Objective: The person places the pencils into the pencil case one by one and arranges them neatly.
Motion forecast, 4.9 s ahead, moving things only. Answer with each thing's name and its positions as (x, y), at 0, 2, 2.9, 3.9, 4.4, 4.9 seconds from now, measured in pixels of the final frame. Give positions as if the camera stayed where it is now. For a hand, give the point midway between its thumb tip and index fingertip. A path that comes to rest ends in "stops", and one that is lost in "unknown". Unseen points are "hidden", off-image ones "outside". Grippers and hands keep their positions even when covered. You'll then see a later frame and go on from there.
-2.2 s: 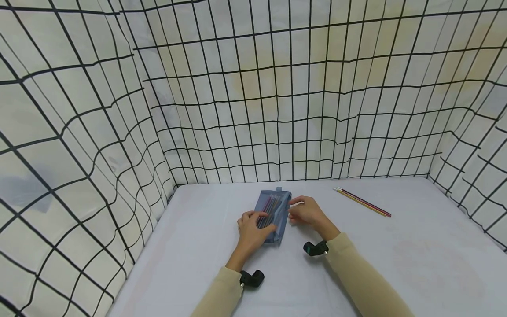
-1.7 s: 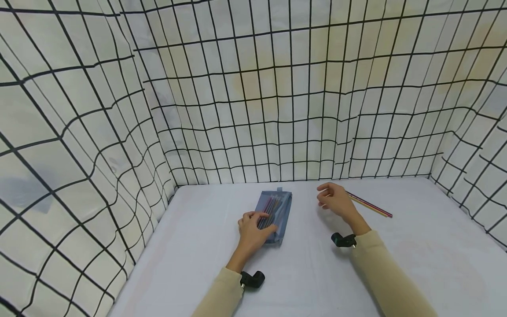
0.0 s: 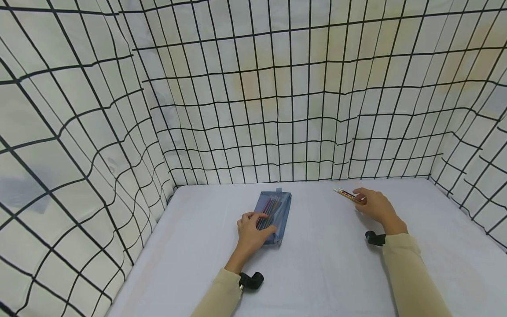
yellow pencil: (359, 203) (357, 206) (350, 202) (342, 205) (333, 207) (324, 210)
right hand: (343, 199) (344, 203) (337, 197) (330, 197) (322, 199) (314, 201)

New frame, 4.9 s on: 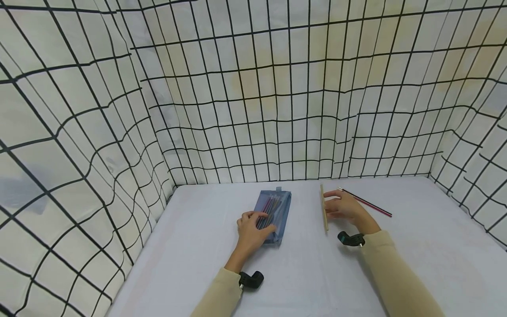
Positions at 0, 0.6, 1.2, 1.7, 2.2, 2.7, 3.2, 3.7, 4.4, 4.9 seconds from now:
yellow pencil: (324, 209) (310, 215) (296, 223) (289, 222) (284, 220) (281, 218) hidden hidden hidden hidden
right hand: (313, 200) (299, 208) (286, 214) (279, 213) (274, 209) (272, 209) (273, 211) (290, 203) (316, 194) (330, 194)

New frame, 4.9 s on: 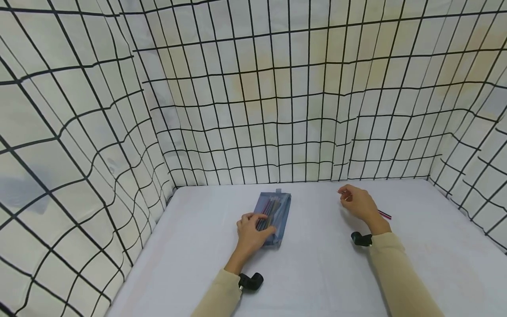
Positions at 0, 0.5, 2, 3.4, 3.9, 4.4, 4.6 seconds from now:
red pencil: (365, 205) (365, 205) (362, 210) (355, 201) (351, 202) (343, 201) (339, 203)
right hand: (330, 196) (340, 197) (348, 203) (340, 194) (337, 192) (332, 192) (328, 193)

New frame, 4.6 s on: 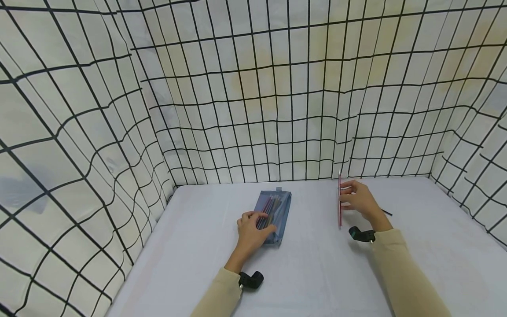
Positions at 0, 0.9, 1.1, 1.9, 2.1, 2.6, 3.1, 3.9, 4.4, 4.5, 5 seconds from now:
red pencil: (340, 202) (315, 213) (310, 215) (297, 222) (294, 224) (290, 223) (285, 222) hidden hidden hidden hidden
right hand: (329, 191) (304, 202) (298, 205) (287, 212) (284, 214) (280, 214) (275, 210) (275, 209) (293, 201) (299, 198) (320, 191)

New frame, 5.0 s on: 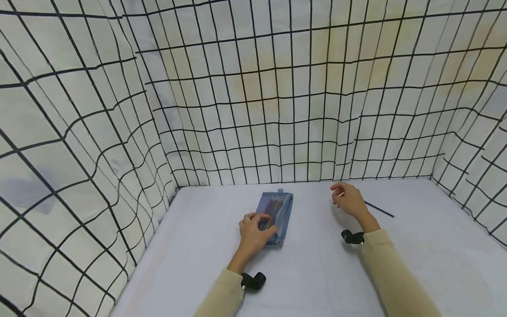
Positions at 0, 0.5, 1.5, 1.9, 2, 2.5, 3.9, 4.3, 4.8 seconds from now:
dark blue pencil: (368, 203) (368, 203) (366, 204) (366, 206) (366, 207) (361, 203) (337, 198) (327, 201) (316, 206)
right hand: (322, 193) (340, 194) (354, 200) (353, 202) (353, 202) (348, 198) (324, 194) (315, 196) (305, 199)

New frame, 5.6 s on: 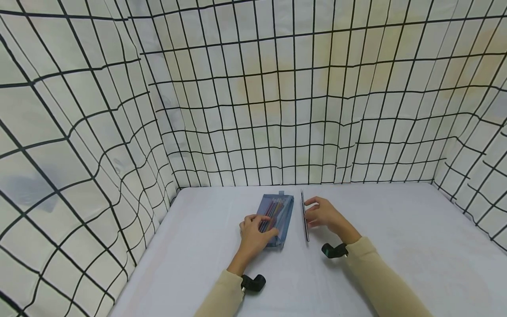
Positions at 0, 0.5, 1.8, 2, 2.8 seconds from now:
right hand: (294, 210) (287, 217) (277, 213) (277, 213) unknown

